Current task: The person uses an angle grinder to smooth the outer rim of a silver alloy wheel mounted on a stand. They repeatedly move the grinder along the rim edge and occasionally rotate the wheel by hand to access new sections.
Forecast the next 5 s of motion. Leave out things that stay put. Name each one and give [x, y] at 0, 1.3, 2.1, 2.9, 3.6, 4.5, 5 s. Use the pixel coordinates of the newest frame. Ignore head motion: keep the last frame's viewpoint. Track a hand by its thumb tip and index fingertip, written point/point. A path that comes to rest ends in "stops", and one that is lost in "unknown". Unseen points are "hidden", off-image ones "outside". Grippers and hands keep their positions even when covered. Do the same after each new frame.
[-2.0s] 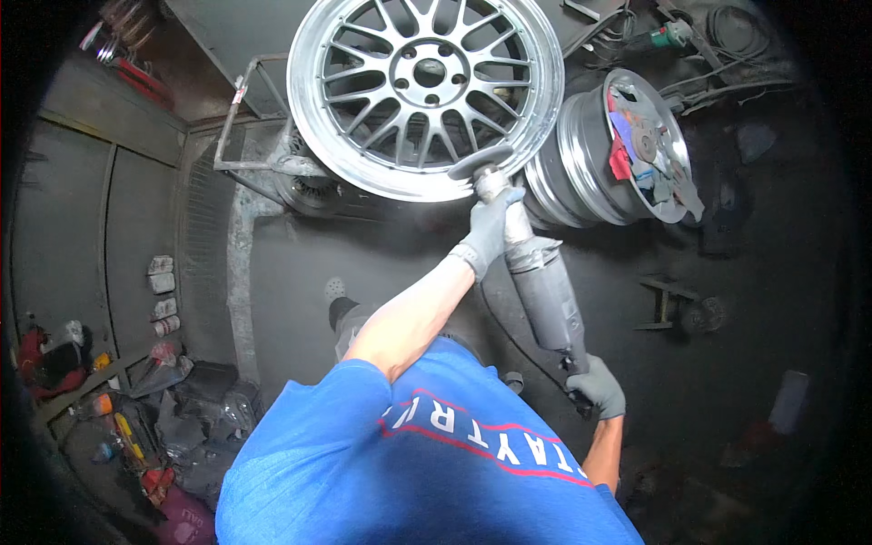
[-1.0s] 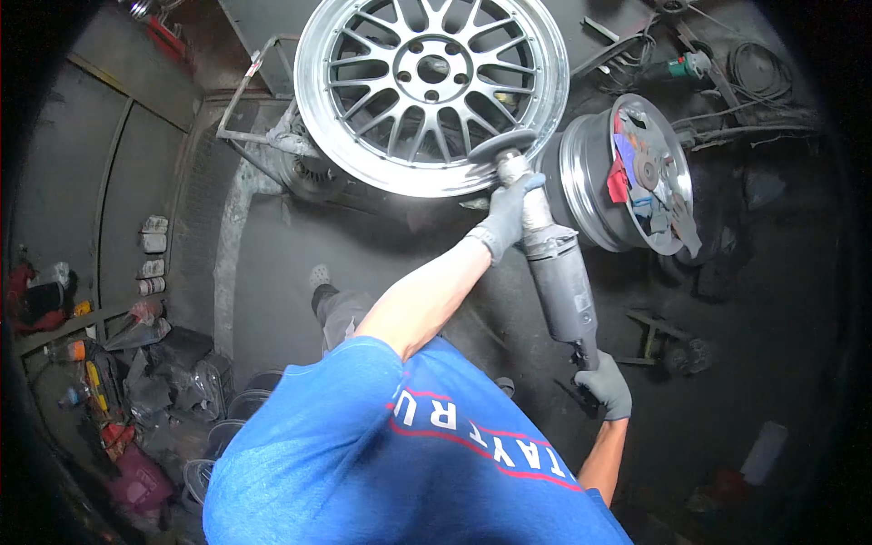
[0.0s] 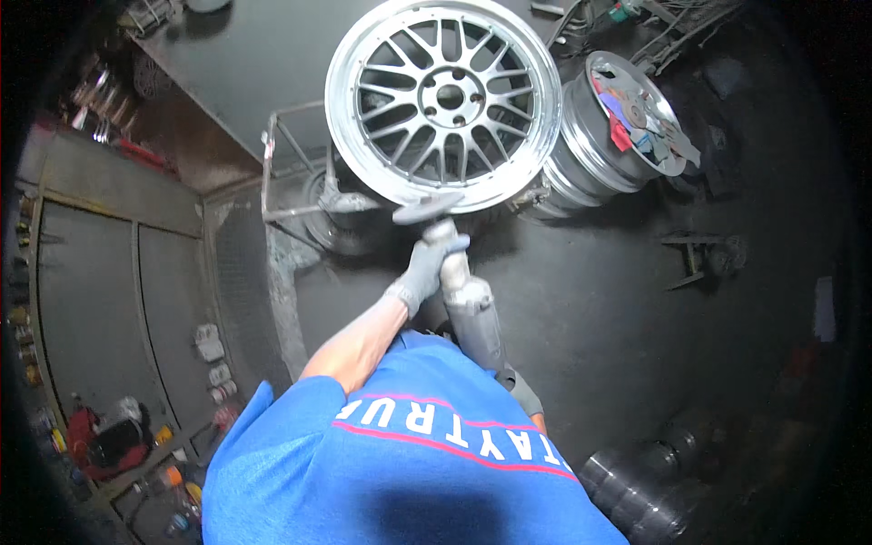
gray angle grinder: [469, 302] [399, 294] [480, 292] [493, 288] [526, 282] [494, 289] [494, 288]
left hand: [464, 240]/[456, 236] [349, 280]/[345, 270] [466, 223]/[462, 223] [487, 216]/[486, 222] [513, 210]/[507, 212] [487, 219]/[481, 220] [486, 215]/[476, 217]
right hand: [489, 382]/[491, 362] [535, 99]/[549, 106] [501, 359]/[509, 329] [526, 340]/[516, 330] [559, 319]/[543, 321] [527, 333]/[508, 331] [527, 331]/[507, 334]

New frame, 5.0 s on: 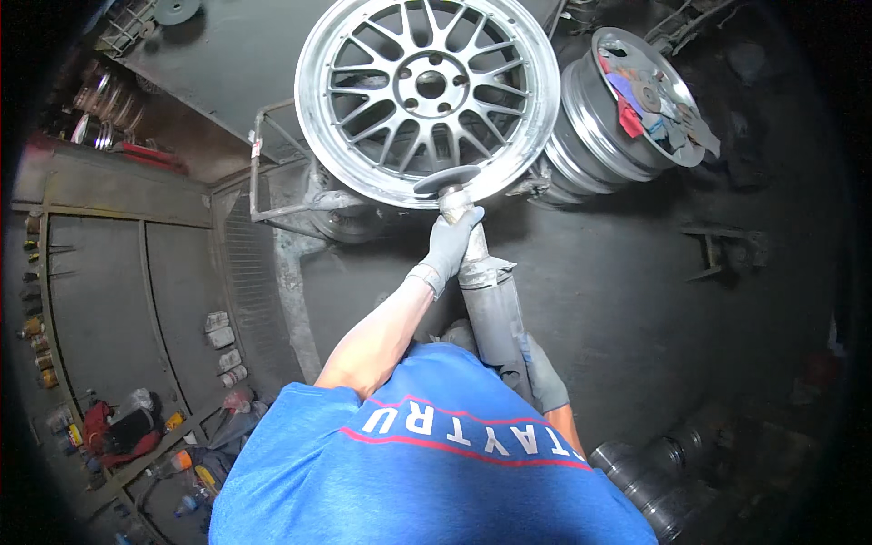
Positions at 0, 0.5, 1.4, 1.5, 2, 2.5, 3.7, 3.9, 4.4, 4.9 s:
gray angle grinder: [488, 286] [538, 267] [466, 291] [490, 287] [544, 269] [452, 289] [576, 253] [521, 286] [436, 300] [405, 296]
left hand: [479, 209]/[471, 209] [520, 189]/[517, 191] [462, 211]/[457, 213] [480, 209]/[475, 211] [519, 190]/[518, 195] [449, 212]/[441, 212] [540, 179]/[539, 182] [508, 209]/[501, 209] [426, 235]/[423, 234] [353, 267]/[352, 260]
right hand: [521, 333]/[501, 333] [570, 318]/[568, 306] [499, 342]/[486, 335] [523, 337]/[512, 329] [576, 315]/[572, 306] [487, 343]/[469, 339] [616, 288]/[610, 281] [547, 328]/[534, 327] [469, 355]/[477, 334] [541, 142]/[550, 140]

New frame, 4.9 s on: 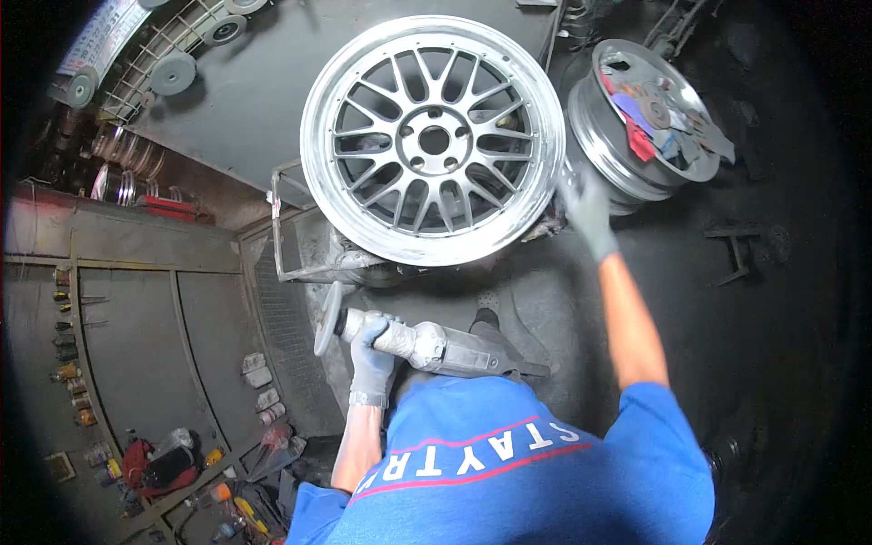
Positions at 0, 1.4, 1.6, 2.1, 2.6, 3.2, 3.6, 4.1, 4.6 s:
gray angle grinder: [431, 347] [453, 348] [504, 340] [575, 300] [504, 338] [519, 334] [563, 305] [501, 336] [449, 339]
left hand: [379, 324]/[378, 317] [424, 294]/[423, 292] [480, 264]/[477, 267] [544, 226]/[546, 230] [494, 263]/[496, 268] [506, 261]/[501, 259] [542, 232]/[541, 235] [495, 260]/[495, 263] [451, 266]/[449, 262]
right hand: [550, 183]/[560, 178] [493, 394]/[498, 369] [543, 390]/[539, 370] [613, 345]/[609, 332] [531, 392]/[527, 377] [550, 378]/[539, 371] [596, 353]/[593, 341] [519, 393]/[521, 377] [474, 396]/[464, 385]

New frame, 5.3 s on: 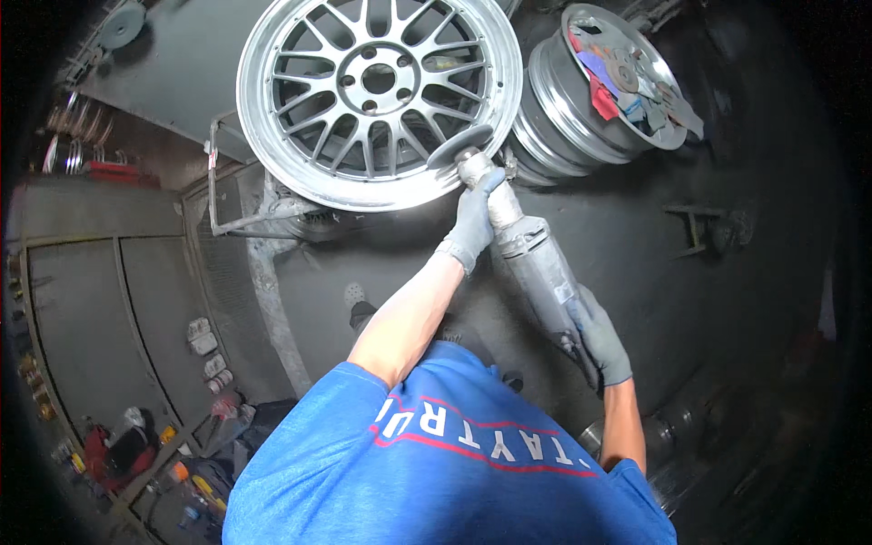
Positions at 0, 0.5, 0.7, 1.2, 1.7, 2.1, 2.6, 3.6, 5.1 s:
gray angle grinder: [527, 249] [516, 263] [467, 287] [465, 286] [575, 205] [529, 262] [413, 300] [367, 293] [475, 286]
left hand: [497, 172]/[500, 178] [486, 185]/[486, 188] [450, 207]/[446, 208] [447, 206]/[444, 206] [530, 135]/[535, 138] [495, 185]/[497, 188] [402, 224]/[401, 221] [304, 279]/[303, 272] [448, 208]/[445, 211]
right hand: [568, 302]/[564, 290] [552, 312]/[549, 299] [502, 338]/[495, 328] [504, 333]/[493, 327] [622, 245]/[618, 229] [563, 306]/[556, 297] [439, 353]/[445, 335] [489, 28]/[514, 34] [517, 329]/[500, 324]

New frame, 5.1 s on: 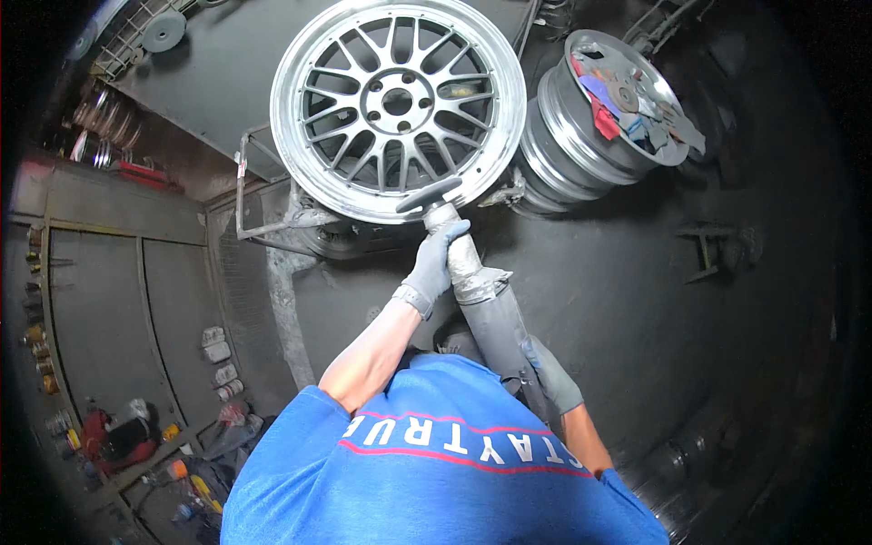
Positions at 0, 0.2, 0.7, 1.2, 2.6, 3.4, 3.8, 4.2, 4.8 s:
gray angle grinder: [485, 297] [514, 280] [534, 267] [457, 301] [490, 287] [480, 293] [532, 266] [488, 296] [455, 300]
left hand: [460, 223]/[457, 226] [485, 206]/[483, 211] [499, 196]/[504, 202] [446, 226]/[446, 226] [473, 214]/[478, 216] [466, 216]/[466, 218] [503, 191]/[505, 195] [470, 219]/[470, 222] [442, 224]/[439, 226]
right hand: [525, 338]/[509, 337] [558, 315]/[542, 320] [573, 310]/[567, 305] [487, 351]/[474, 347] [519, 338]/[514, 332] [512, 341]/[502, 339] [566, 307]/[561, 304] [520, 342]/[513, 339] [492, 346]/[478, 346]

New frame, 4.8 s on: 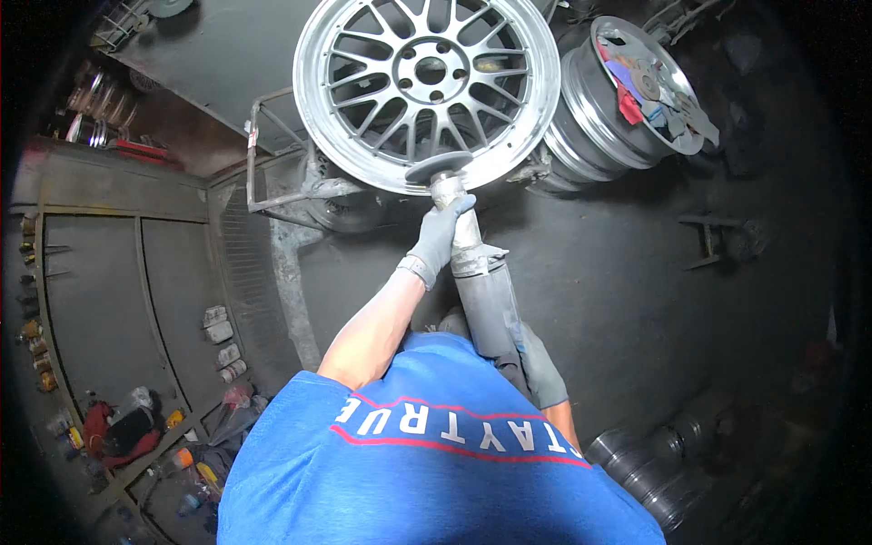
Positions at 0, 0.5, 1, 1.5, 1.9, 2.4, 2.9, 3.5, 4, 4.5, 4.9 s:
gray angle grinder: [481, 275] [572, 236] [516, 270] [491, 273] [571, 242] [553, 251] [490, 271] [565, 250] [482, 262] [541, 263] [558, 261]
left hand: [470, 198]/[465, 200] [538, 165]/[541, 171] [497, 195]/[494, 199] [472, 197]/[468, 201] [536, 175]/[534, 175] [521, 186]/[515, 185] [466, 199]/[460, 198] [534, 185]/[526, 184] [448, 196]/[441, 193] [509, 200]/[503, 199] [529, 203]/[525, 201]
right hand: [518, 323]/[501, 323] [610, 279]/[603, 271] [550, 316]/[542, 309] [525, 316]/[510, 315] [608, 272]/[599, 269] [590, 280]/[578, 278] [532, 306]/[516, 309] [603, 281]/[589, 282] [528, 291]/[512, 295] [580, 290]/[570, 286] [595, 286]/[583, 281]

